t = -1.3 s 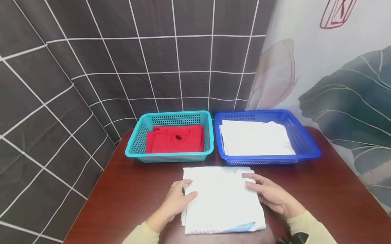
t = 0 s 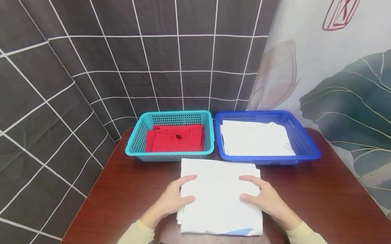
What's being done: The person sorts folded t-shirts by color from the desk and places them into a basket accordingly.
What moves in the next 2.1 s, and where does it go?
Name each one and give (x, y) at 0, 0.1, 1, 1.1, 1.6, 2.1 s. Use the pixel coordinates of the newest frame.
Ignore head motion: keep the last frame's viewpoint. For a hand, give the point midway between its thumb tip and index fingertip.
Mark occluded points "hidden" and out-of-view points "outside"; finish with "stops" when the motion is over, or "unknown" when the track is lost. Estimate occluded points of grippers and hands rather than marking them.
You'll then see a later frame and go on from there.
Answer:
folded white t-shirt with blue print: (221, 197) (221, 195) (248, 162) (253, 155) (261, 133) (265, 128)
left hand: (198, 187) (198, 187) (223, 151) (228, 144) (239, 123) (244, 120)
right hand: (243, 187) (244, 188) (276, 151) (280, 144) (285, 120) (285, 114)

